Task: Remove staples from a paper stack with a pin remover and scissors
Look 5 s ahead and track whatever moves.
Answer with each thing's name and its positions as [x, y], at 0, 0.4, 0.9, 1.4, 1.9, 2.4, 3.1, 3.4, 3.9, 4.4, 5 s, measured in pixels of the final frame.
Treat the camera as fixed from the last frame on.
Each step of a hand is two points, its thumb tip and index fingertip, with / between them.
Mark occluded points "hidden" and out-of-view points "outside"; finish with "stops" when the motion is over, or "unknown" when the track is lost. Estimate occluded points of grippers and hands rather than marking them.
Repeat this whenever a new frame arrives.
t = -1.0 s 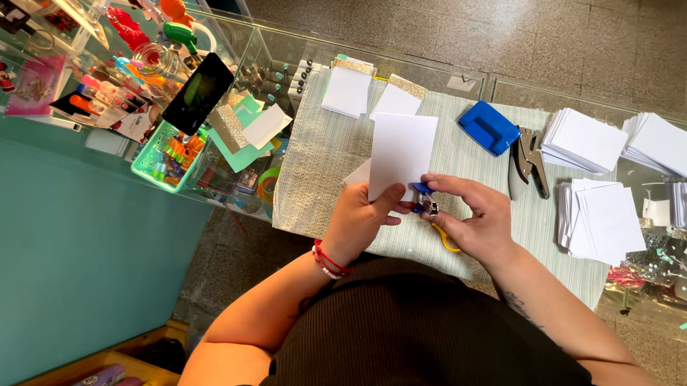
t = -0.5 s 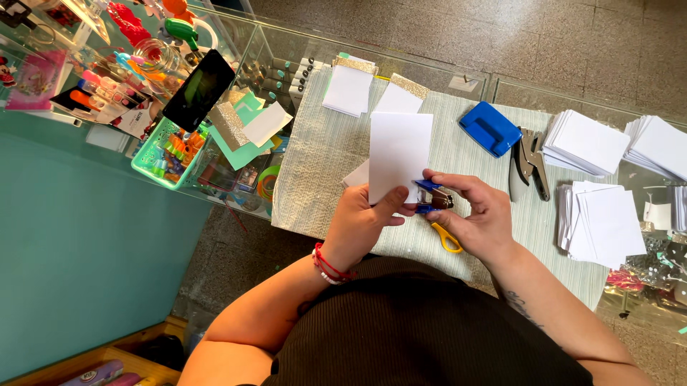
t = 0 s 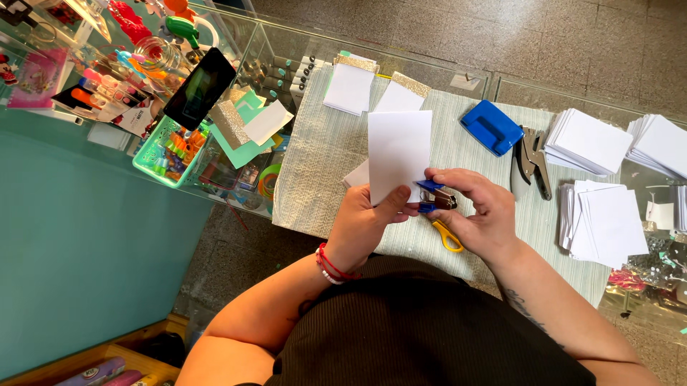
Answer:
stapled white paper stack: [398, 157] [402, 156] [399, 157] [398, 157] [400, 157] [397, 156] [397, 156] [396, 155] [376, 151] [358, 149] [362, 155]
small blue staple remover: [436, 197] [438, 199] [437, 197] [432, 200] [430, 199] [430, 202] [431, 202] [429, 197] [447, 173] [450, 180] [450, 180]
yellow-handled scissors: [441, 229] [441, 229] [441, 229] [441, 229] [441, 229] [441, 229] [441, 229] [441, 229] [441, 229] [428, 215] [424, 229]
left hand: [409, 186]/[413, 197] [409, 185]/[412, 199] [407, 188]/[411, 200] [407, 188]/[410, 203] [407, 189]/[410, 202] [404, 188]/[407, 202] [405, 187]/[410, 201] [406, 184]/[411, 196] [388, 172]/[394, 182] [382, 173]/[384, 174] [388, 183]/[388, 180]
right hand: [424, 211]/[438, 179] [426, 210]/[439, 180] [428, 209]/[438, 177] [424, 211]/[436, 180] [424, 207]/[435, 180] [421, 215]/[439, 182] [421, 216]/[437, 186] [422, 208]/[435, 184] [447, 180]/[451, 158] [420, 221]/[423, 205] [411, 204]/[402, 198]

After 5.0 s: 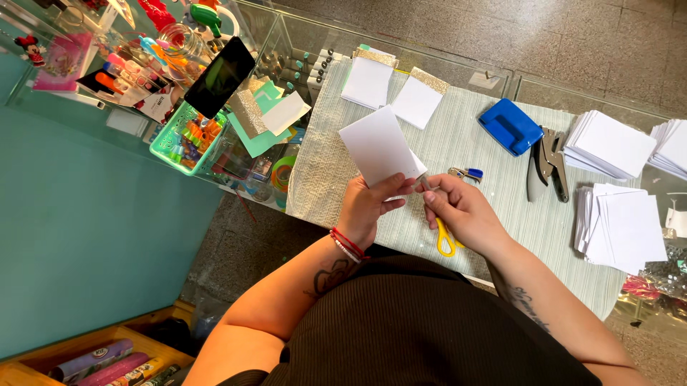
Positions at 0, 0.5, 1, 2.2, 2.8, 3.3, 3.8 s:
stapled white paper stack: [379, 148] [385, 155] [388, 156] [390, 156] [379, 150] [428, 209] [413, 188]
yellow-handled scissors: [441, 223] [441, 223] [450, 226] [440, 203] [425, 192] [455, 235] [455, 235]
left hand: [404, 177]/[404, 174] [414, 183]/[414, 181] [419, 183]/[417, 186] [423, 181]/[420, 183] [407, 174]/[406, 175] [409, 181]/[421, 173] [413, 169]/[413, 169]
right hand: [427, 198]/[417, 192] [425, 189]/[419, 204] [434, 188]/[429, 202] [432, 185]/[427, 188] [428, 197]/[430, 199] [454, 166]/[433, 172] [433, 171]/[435, 172]

